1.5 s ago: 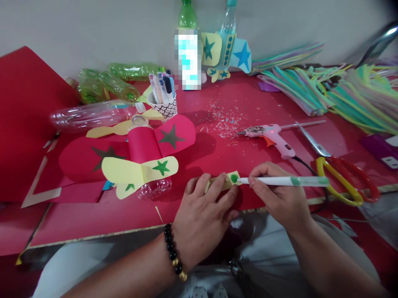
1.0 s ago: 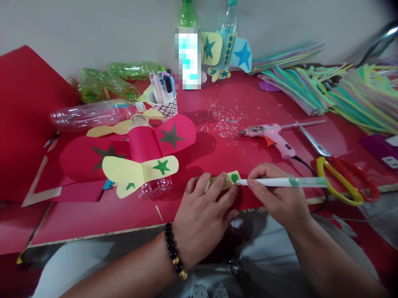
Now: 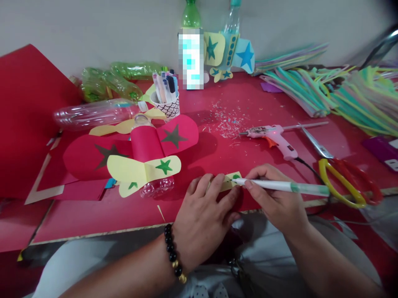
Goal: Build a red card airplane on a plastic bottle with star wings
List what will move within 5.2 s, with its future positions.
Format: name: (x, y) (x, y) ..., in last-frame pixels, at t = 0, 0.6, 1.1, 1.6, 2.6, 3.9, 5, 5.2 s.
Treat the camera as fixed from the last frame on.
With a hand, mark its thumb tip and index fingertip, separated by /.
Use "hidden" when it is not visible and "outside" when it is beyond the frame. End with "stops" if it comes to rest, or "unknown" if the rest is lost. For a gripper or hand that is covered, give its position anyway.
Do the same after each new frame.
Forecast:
white and green marker pen: (281, 185) (272, 186) (274, 185) (274, 185) (275, 182) (274, 183) (285, 186) (286, 188)
right hand: (248, 181)/(248, 182) (242, 181)/(243, 183) (243, 181)/(244, 184) (243, 181)/(243, 183) (244, 179)/(244, 182) (244, 179)/(243, 182) (254, 180)/(251, 179) (257, 181)/(254, 177)

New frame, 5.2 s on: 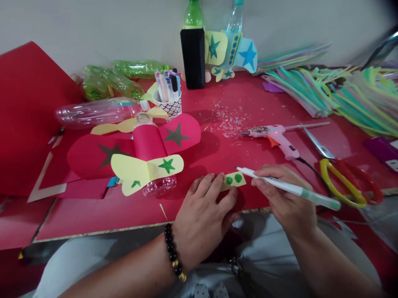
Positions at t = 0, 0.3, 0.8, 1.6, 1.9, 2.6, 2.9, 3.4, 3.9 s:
white and green marker pen: (288, 187) (282, 190) (280, 192) (279, 191) (278, 190) (276, 190) stops
right hand: (259, 180)/(256, 177) (253, 183)/(251, 183) (251, 184)/(249, 184) (249, 185)/(248, 185) (248, 184)/(247, 185) stops

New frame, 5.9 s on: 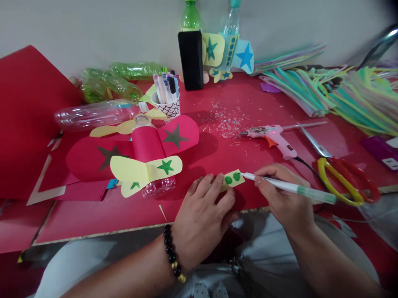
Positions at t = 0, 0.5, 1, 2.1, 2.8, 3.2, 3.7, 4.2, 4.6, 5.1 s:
white and green marker pen: (288, 186) (286, 187) (282, 188) (285, 189) (276, 197) (266, 193) (266, 192) (268, 193) (267, 195) (268, 191)
left hand: (234, 212)/(232, 193) (234, 212)/(232, 193) (234, 212)/(235, 187) (234, 212)/(235, 188) (222, 219)/(226, 194) stops
right hand: (257, 177)/(256, 179) (255, 177)/(254, 181) (254, 181)/(252, 184) (255, 179)/(254, 181) (245, 187)/(244, 188) (238, 185)/(238, 187) stops

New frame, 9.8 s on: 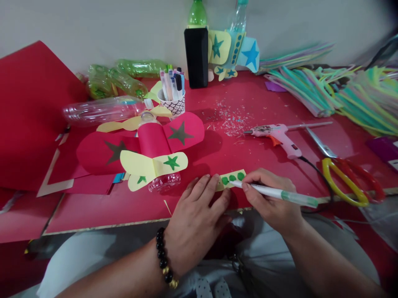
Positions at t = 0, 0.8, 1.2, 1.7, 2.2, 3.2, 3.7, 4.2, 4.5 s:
white and green marker pen: (274, 193) (270, 191) (261, 195) (260, 191) (261, 190) (256, 185) stops
left hand: (227, 213)/(229, 190) (222, 218)/(223, 191) stops
right hand: (245, 183)/(245, 187) (240, 186)/(240, 186) (235, 187)/(234, 191) (234, 185)/(234, 190) (234, 184)/(234, 188) (231, 181)/(232, 186) stops

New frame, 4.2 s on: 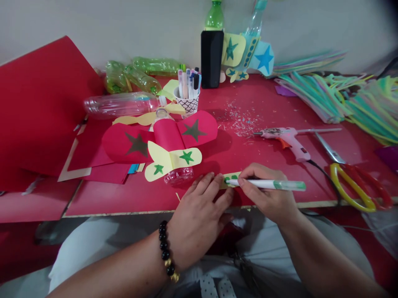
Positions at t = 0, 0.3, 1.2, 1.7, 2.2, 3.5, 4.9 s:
white and green marker pen: (267, 184) (270, 183) (269, 184) (276, 182) (267, 185) (259, 184) (258, 182)
right hand: (243, 178)/(244, 185) (243, 178)/(244, 184) (244, 179)/(244, 185) (248, 176)/(248, 181) (241, 182)/(241, 184) (233, 181)/(234, 186) (232, 180)/(233, 186)

